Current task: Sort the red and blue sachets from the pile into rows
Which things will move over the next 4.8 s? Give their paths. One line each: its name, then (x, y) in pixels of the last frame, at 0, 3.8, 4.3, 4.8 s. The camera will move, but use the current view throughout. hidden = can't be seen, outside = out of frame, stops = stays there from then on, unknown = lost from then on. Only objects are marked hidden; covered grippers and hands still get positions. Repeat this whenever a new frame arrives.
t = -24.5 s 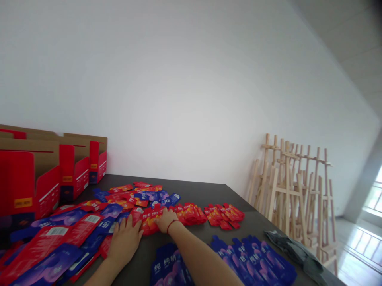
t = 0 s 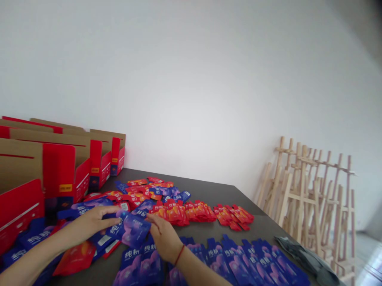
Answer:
blue sachet: (134, 230) (129, 270) hidden hidden
blue sachet: hidden hidden (141, 269) (130, 274)

